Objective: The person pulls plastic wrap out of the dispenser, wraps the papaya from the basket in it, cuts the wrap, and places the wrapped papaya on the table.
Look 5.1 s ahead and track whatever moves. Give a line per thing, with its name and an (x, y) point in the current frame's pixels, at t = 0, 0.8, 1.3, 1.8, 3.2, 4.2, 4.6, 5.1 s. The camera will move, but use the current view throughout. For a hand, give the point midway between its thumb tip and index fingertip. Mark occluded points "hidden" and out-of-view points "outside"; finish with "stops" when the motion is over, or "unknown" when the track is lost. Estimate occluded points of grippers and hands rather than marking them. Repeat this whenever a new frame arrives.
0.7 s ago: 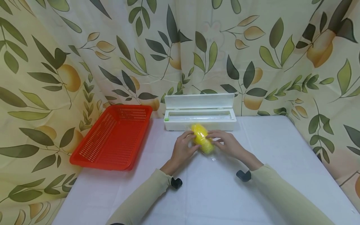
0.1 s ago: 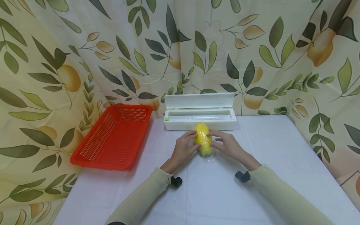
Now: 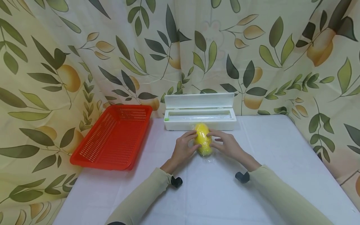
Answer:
left hand: (206, 140) (205, 143) (205, 140) (206, 141) (213, 150) (210, 148) stops
right hand: (215, 140) (214, 143) (214, 140) (217, 143) (220, 153) (217, 149) stops

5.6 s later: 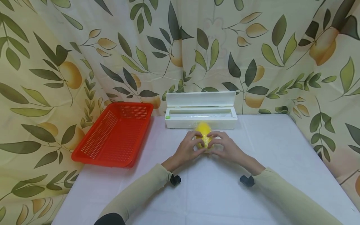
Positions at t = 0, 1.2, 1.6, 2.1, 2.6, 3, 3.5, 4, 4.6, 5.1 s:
left hand: (210, 148) (210, 143) (209, 144) (205, 146) (204, 145) (202, 140) (207, 143) stops
right hand: (216, 151) (213, 143) (213, 144) (215, 131) (212, 132) (214, 134) (216, 134) (215, 141) (216, 144) (215, 144)

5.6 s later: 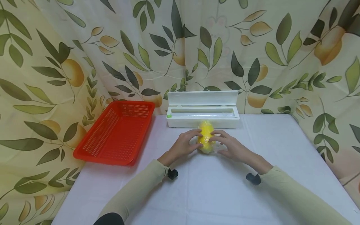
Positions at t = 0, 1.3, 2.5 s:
left hand: (209, 141) (216, 144) (215, 142)
right hand: (220, 147) (219, 141) (219, 139)

